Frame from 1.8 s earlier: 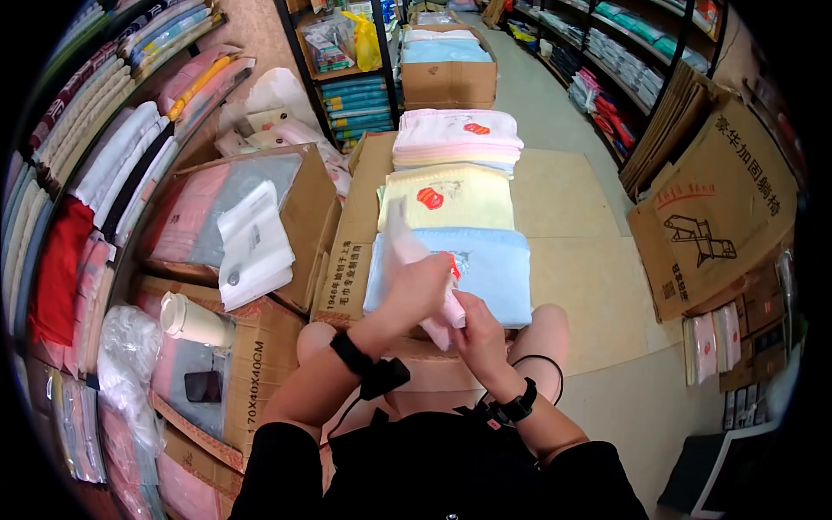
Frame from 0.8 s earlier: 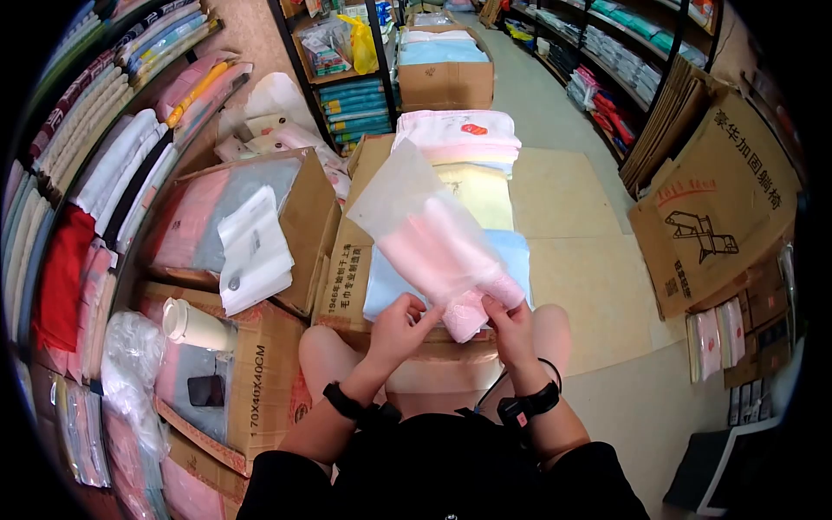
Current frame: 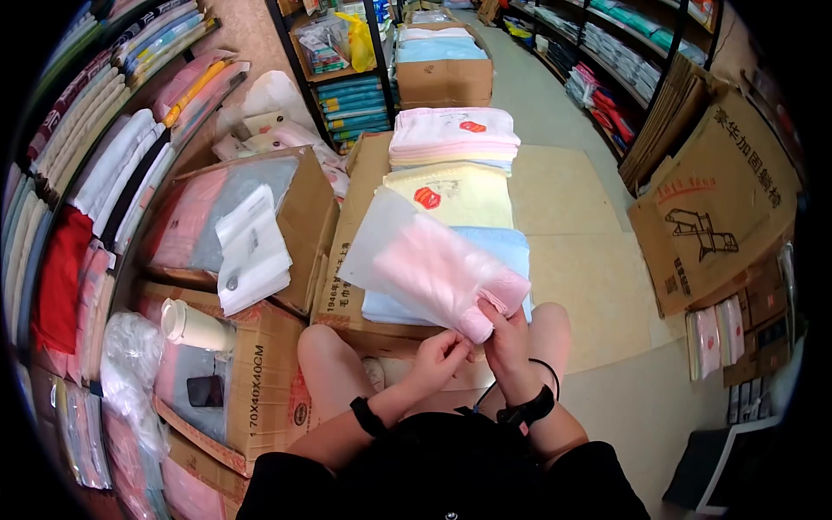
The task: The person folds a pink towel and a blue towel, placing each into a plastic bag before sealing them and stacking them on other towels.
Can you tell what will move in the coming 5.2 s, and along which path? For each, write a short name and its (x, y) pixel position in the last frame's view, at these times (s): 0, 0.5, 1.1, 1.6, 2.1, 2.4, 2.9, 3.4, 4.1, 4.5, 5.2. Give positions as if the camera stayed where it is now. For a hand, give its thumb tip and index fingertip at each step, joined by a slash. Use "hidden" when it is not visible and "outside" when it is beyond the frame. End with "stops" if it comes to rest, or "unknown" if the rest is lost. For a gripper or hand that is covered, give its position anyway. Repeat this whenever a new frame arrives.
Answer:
pink towel: (449, 273) (430, 280) (454, 260) (436, 261) (470, 256) (473, 259) (456, 273) (428, 270) (444, 314) (439, 315) (432, 307)
translucent plastic bag: (426, 260) (417, 265) (447, 250) (428, 255) (464, 248) (469, 254) (452, 268) (425, 265) (449, 313) (444, 314) (435, 307)
left hand: (467, 339)/(468, 349) (451, 294)/(448, 281) (471, 309)/(464, 302) (476, 316)/(470, 313) (452, 308)/(445, 306) (455, 307)/(451, 304) (477, 323)/(468, 312) (460, 301)/(450, 293) (403, 294)/(402, 264) (401, 295)/(403, 281) (380, 279)/(389, 278)
right hand: (486, 296)/(493, 276) (458, 328)/(467, 294) (480, 297)/(484, 280) (474, 304)/(483, 284) (498, 287)/(498, 276) (496, 292)/(501, 279) (480, 306)/(484, 284) (458, 331)/(459, 299) (489, 302)/(482, 291) (504, 286)/(489, 290) (479, 304)/(478, 292)

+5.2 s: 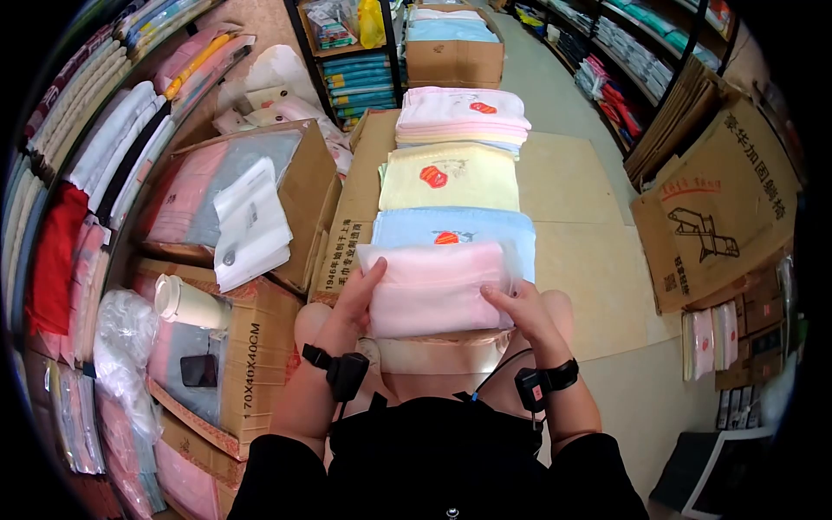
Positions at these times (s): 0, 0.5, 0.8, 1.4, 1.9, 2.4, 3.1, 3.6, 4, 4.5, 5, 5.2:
pink towel: (437, 289) (433, 274) (435, 285) (434, 272) (436, 316) (441, 324) (418, 264) (414, 260) (427, 312) (452, 274) (435, 279) (433, 277)
translucent plastic bag: (439, 289) (435, 273) (440, 283) (436, 273) (436, 317) (442, 326) (421, 270) (414, 266) (427, 305) (451, 267) (436, 272) (434, 270)
left hand: (384, 257)/(393, 256) (376, 249)/(387, 249) (370, 251)/(381, 256) (376, 279)/(371, 288) (411, 326)/(415, 311) (422, 335)/(429, 310) (409, 312)/(418, 306) (384, 309)/(375, 298) (357, 264)/(362, 259) (394, 253)/(397, 234) (404, 228)/(403, 228) (393, 223)/(394, 223)
right hand: (486, 287)/(484, 275) (508, 276)/(502, 275) (507, 279)/(503, 286) (483, 306)/(473, 313) (482, 291)/(491, 285) (476, 293)/(471, 291) (476, 308)/(481, 282) (464, 291)/(473, 291) (495, 250)/(508, 264) (502, 218)/(503, 242) (476, 262)/(475, 223) (481, 251)/(476, 239)

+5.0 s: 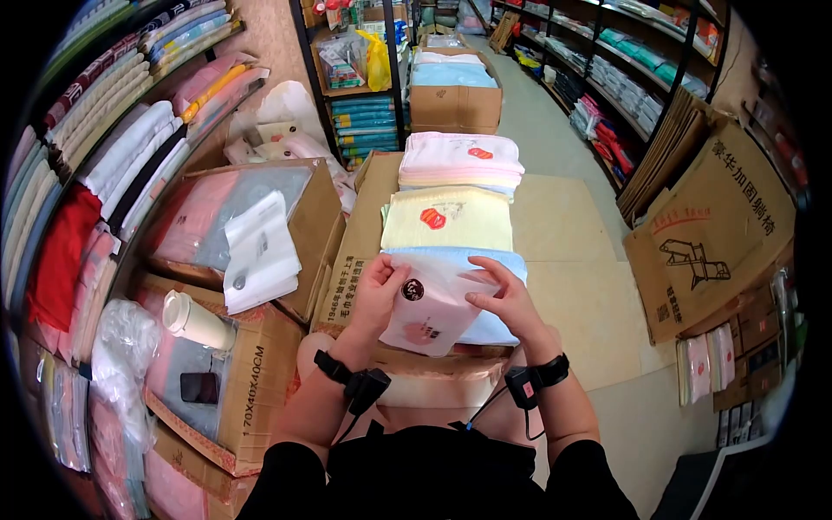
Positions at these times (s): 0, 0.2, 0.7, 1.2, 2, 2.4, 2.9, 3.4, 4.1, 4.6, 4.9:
pink towel: (433, 309) (431, 308) (450, 316) (444, 310) (448, 299) (442, 305) (444, 306) (462, 310) (459, 311) stops
translucent plastic bag: (434, 303) (432, 302) (450, 310) (446, 304) (449, 291) (443, 296) (444, 298) (461, 303) (461, 305) stops
left hand: (406, 263)/(405, 263) (397, 258)/(397, 258) (424, 285)/(428, 267) (405, 266)/(412, 260) (395, 250)/(402, 241) (391, 251)/(398, 244) (395, 255)/(401, 253) (421, 257)/(416, 240) (458, 282)/(450, 276) (468, 288)/(461, 284) (459, 287)/(449, 282)
right hand: (470, 294)/(470, 260) (475, 285)/(471, 275) (489, 268)/(482, 266) (489, 273)/(485, 267) (510, 256)/(504, 257) (508, 256)/(503, 257) (504, 263)/(499, 264) (497, 267)/(498, 273) (491, 274)/(493, 276) (481, 281)/(484, 282) (483, 283)/(482, 276)

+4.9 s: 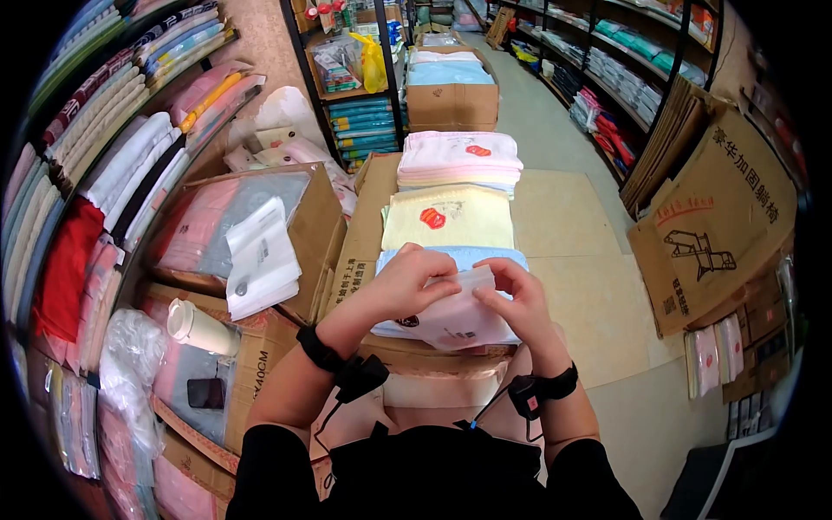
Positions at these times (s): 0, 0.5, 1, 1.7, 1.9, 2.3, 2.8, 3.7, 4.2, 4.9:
pink towel: (455, 317) (453, 324) (459, 330) (459, 344) (481, 336) (472, 335) (475, 351) (446, 341) (431, 328) (432, 296)
translucent plastic bag: (456, 311) (455, 316) (459, 326) (455, 338) (477, 330) (470, 326) (473, 345) (446, 337) (427, 318) (431, 292)
left hand: (456, 288)/(446, 282) (446, 293)/(440, 286) (466, 298)/(461, 293) (392, 319)/(386, 314) (375, 318)/(373, 312) (427, 312)/(432, 293) (437, 337)/(426, 332) (432, 320)/(438, 314) (364, 270)/(381, 262) (420, 335)/(421, 316)
right hand: (479, 282)/(479, 276) (483, 280)/(478, 283) (479, 290)/(479, 291) (503, 304)/(503, 309) (531, 292)/(528, 302) (526, 277)/(516, 294) (501, 310)/(500, 312) (475, 317)/(478, 310) (474, 332)/(467, 316) (476, 329)/(478, 299)

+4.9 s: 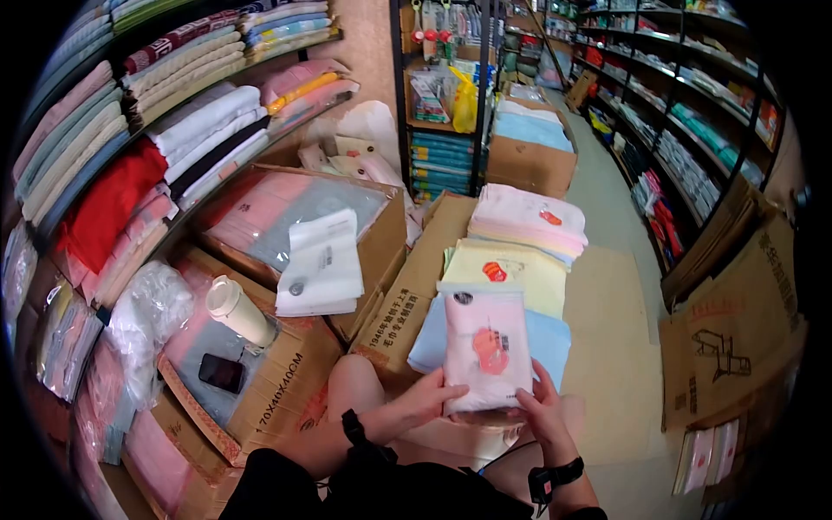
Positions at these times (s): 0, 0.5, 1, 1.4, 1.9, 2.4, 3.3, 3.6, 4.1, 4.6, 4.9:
pink towel: (486, 348) (331, 139) hidden hidden hidden hidden hidden hidden hidden hidden hidden
translucent plastic bag: (486, 344) (328, 138) hidden hidden hidden hidden hidden hidden hidden hidden hidden
blue towel: (546, 344) (546, 344) (546, 344) (546, 344) (501, 353) (542, 295) (500, 351) (498, 349) (479, 344) (478, 342) (497, 333)
left hand: (466, 382)/(470, 365) (404, 220)/(409, 216) (424, 366)/(425, 371) (426, 356)/(429, 363) (463, 349)/(460, 342) (472, 352)/(485, 354) (438, 355)/(441, 353) (430, 340)/(433, 339) (431, 338)/(437, 333) (448, 348)/(445, 330) (472, 367)/(491, 345)
right hand: (519, 388)/(526, 361) (541, 392)/(538, 384) (535, 398)/(530, 393) (500, 418)/(494, 414) (484, 391)/(503, 366) (590, 308)/(586, 289) (558, 368)/(558, 363) (553, 374)/(556, 367) (502, 384)/(497, 354) (491, 379)/(497, 350) (493, 380)/(497, 355)

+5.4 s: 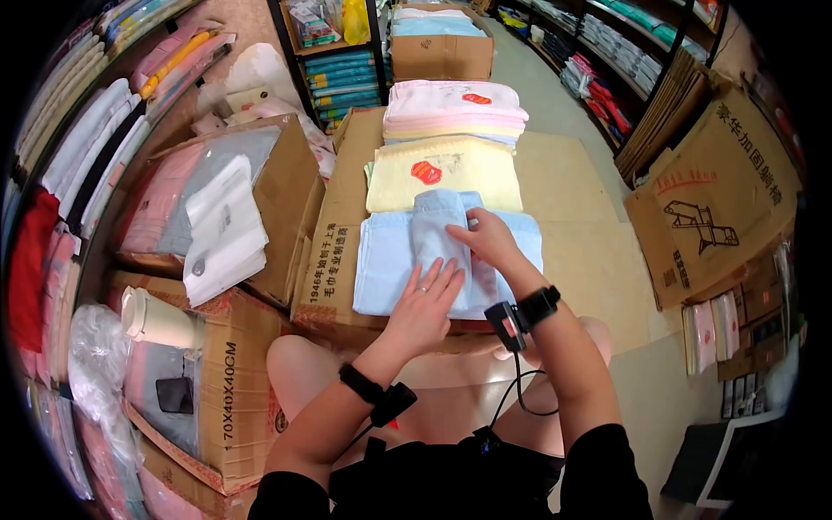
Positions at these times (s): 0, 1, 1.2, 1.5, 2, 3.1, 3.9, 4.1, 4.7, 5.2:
blue towel: (445, 244) (453, 268) (448, 263) (435, 271) (453, 280) (453, 261) (462, 245) (472, 242) (483, 248) (471, 245)
left hand: (440, 309)/(460, 271) (443, 292)/(427, 283) (432, 281)/(427, 278) (422, 306)/(423, 312) (405, 304)/(401, 285) (395, 265)/(398, 240) (418, 231)/(423, 231) (431, 226)/(438, 223) (442, 242)/(442, 240) (443, 244)/(441, 244)
right hand: (454, 226)/(461, 220) (447, 229)/(457, 199) (453, 228)/(466, 191) (452, 253)/(465, 209) (493, 254)/(505, 214) (510, 244)/(498, 241) (501, 230)/(521, 199) (469, 271)/(467, 230) (515, 278)/(514, 242) (465, 256)/(477, 223)

